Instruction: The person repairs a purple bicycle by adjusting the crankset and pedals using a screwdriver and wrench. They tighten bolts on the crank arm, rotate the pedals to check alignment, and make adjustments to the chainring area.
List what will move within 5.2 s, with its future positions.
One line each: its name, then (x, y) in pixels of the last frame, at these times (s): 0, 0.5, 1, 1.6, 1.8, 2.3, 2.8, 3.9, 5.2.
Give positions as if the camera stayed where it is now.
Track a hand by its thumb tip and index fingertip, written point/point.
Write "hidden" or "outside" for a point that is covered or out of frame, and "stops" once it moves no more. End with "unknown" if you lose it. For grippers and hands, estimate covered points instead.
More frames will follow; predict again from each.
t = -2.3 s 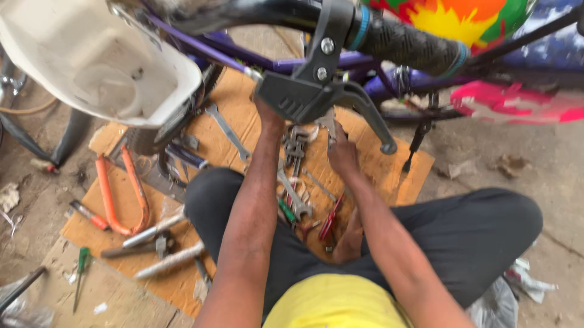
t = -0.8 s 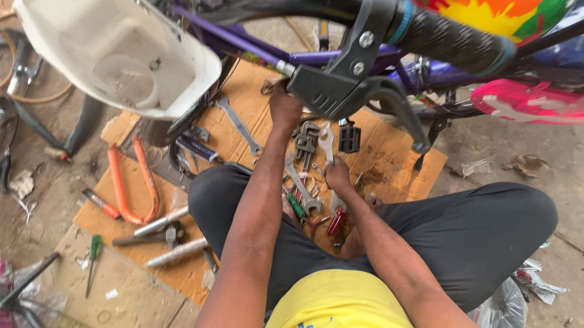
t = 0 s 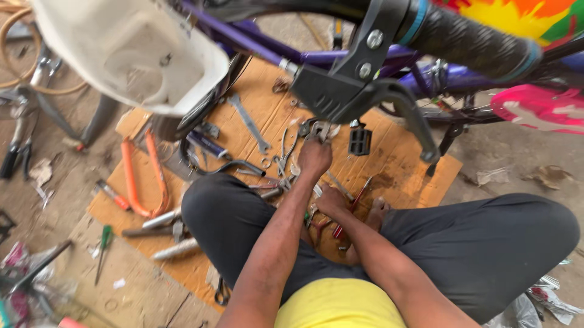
shiny open-end wrench: (312, 157) (323, 152) (327, 151) (326, 159) (325, 159) (334, 159) hidden hidden hidden
large dull steel open-end wrench: (320, 193) (359, 177) (385, 150) (388, 135) (393, 121) hidden hidden hidden hidden
left hand: (326, 141)/(321, 139) (334, 133)/(331, 135) (338, 130)/(333, 132) (334, 141)/(333, 143) (330, 140)/(333, 135) (343, 135)/(342, 128) (339, 139)/(339, 136) (336, 139)/(332, 130) (333, 137)/(330, 123)
right hand: (317, 193)/(324, 180) (353, 182)/(357, 186) (378, 154)/(377, 150) (381, 131)/(384, 115) (387, 125)/(389, 117) (385, 130)/(385, 121) (385, 127)/(386, 121) (368, 139)/(369, 137) (372, 137)/(374, 129)

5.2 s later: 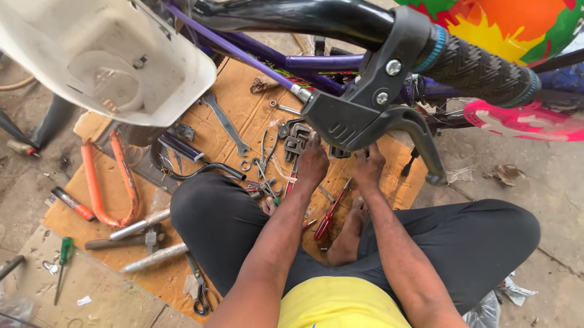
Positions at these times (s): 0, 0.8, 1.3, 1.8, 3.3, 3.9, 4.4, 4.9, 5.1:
shiny open-end wrench: hidden (314, 143) (297, 147) (286, 163) (274, 144) stops
large dull steel open-end wrench: hidden (341, 148) (325, 193) stops
green-handled screwdriver: (276, 200) (276, 200) (276, 200) (276, 200) (276, 200) (276, 200) (285, 207) (289, 223) (290, 229)
left hand: (320, 148)/(317, 135) (315, 158)/(314, 157) (311, 150)/(309, 144) (316, 151)/(320, 137) (318, 157)/(314, 151) (299, 133)/(292, 132) (271, 118)/(266, 112) (284, 136)/(281, 129) (285, 142)/(284, 134)
right hand: (359, 149)/(360, 142) (345, 163)/(346, 156) (355, 113)/(354, 107) (344, 112)/(344, 110) (335, 114)/(341, 111) (336, 117)/(341, 114) (286, 205)/(290, 201) (255, 201)/(255, 184) (261, 197)/(264, 186)

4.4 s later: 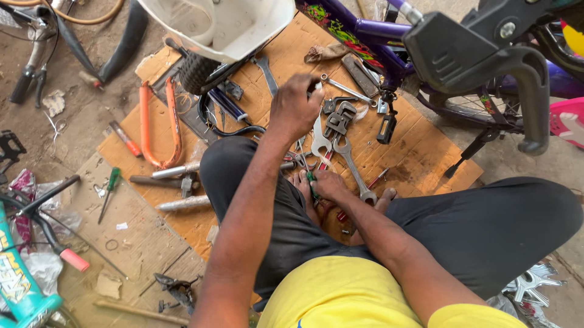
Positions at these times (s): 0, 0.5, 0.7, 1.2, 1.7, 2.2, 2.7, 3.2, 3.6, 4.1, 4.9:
rusty slip-joint pliers: hidden hidden hidden (342, 165) (378, 154) (383, 136) (386, 135) (379, 139) (376, 137) (345, 132) (351, 97)
green-handled screwdriver: (313, 185) (313, 202) (314, 208) (347, 192) (387, 134) (336, 99) stops
left hand: (320, 91)/(315, 84) (327, 113)/(325, 106) (326, 120)/(326, 111) (336, 149)/(339, 139) (341, 151)/(338, 148) (378, 148)/(372, 153) (382, 132)/(382, 129) (378, 135)/(378, 131) (376, 134)/(375, 131) (348, 145)/(343, 138) (319, 95)/(320, 97)
right hand: (313, 185)/(317, 182) (284, 175)/(286, 159) (289, 173)/(294, 162) (331, 165)/(336, 162) (398, 158)/(395, 161) (392, 133)/(386, 128) (397, 131)/(388, 126) (385, 134)/(381, 124) (382, 134)/(377, 125) (356, 126)/(349, 127) (367, 94)/(355, 90)

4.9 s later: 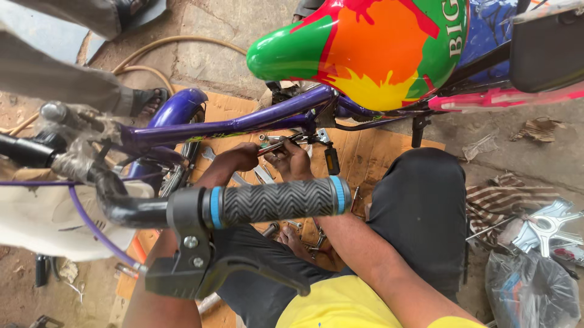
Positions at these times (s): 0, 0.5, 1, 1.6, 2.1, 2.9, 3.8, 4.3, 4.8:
rusty slip-joint pliers: (277, 145) (283, 142) (282, 143) (285, 145) (280, 141) (268, 149) (272, 140) (281, 132) hidden
black bicycle pedal: (332, 161) (332, 161) (332, 161) (332, 161) (332, 161) (334, 150) hidden hidden hidden
left hand: (251, 158)/(255, 157) (259, 153)/(258, 154) (262, 162)/(258, 153) (278, 156)/(280, 149) (263, 154)/(260, 151) (248, 159)/(247, 159) (262, 195)/(260, 190) (272, 205)/(268, 199) (276, 188)/(270, 180)
right hand: (286, 137)/(274, 141) (293, 136)/(283, 136) (290, 138)/(282, 138) (289, 139)/(289, 143) (290, 135)/(280, 137) (303, 140)/(326, 137) (302, 127)/(318, 123) (319, 126)/(322, 124) (320, 135)/(321, 135)

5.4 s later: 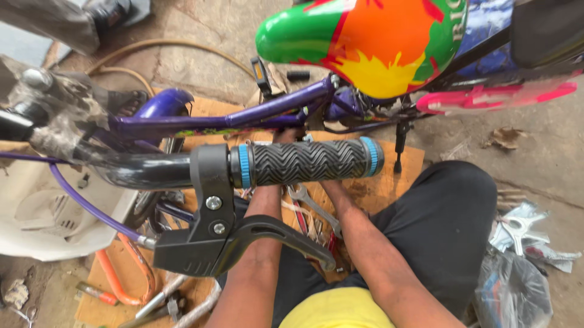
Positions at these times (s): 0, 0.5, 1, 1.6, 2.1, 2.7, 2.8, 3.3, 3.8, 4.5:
black bicycle pedal: hidden hidden (337, 160) (332, 159) (323, 164) (311, 170) (320, 170) hidden hidden hidden
left hand: (307, 126)/(302, 121) (280, 129)/(272, 123) (261, 128)/(254, 120) (293, 128)/(288, 115) (284, 135)/(279, 123) (290, 128)/(282, 117) (292, 127)/(283, 117) (300, 125)/(289, 115) (302, 127)/(293, 116) (266, 152)/(255, 136)
right hand: (310, 150)/(313, 148) (290, 163)/(295, 159) (332, 153)/(333, 148) (321, 153)/(331, 145) (271, 166)/(272, 153) (305, 165)/(303, 166) (316, 158)/(316, 159) (319, 146)/(319, 148) (307, 132)/(308, 132) (283, 118)/(284, 122)

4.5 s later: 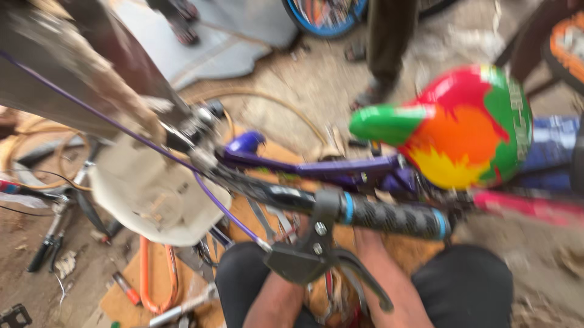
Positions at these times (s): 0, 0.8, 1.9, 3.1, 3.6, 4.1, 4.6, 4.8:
purple children's bicycle: (342, 171) (342, 171) (353, 171) (357, 178) (357, 172) (356, 169) (360, 168) (363, 169)
black bicycle pedal: hidden (319, 229) (322, 217) (370, 230) (379, 222) (378, 220) (378, 245) hidden
left hand: (324, 210)/(317, 193) (330, 198)/(327, 190) (353, 183)/(344, 166) (353, 185)/(342, 173) (354, 184)/(344, 173) (356, 183)/(344, 170) stops
right hand: (341, 183)/(339, 187) (342, 206)/(334, 213) (313, 234)/(323, 233) (355, 232)/(360, 232) (367, 229)/(370, 228) (374, 235)/(377, 236) (371, 237)/(368, 233) (329, 236)/(329, 231)

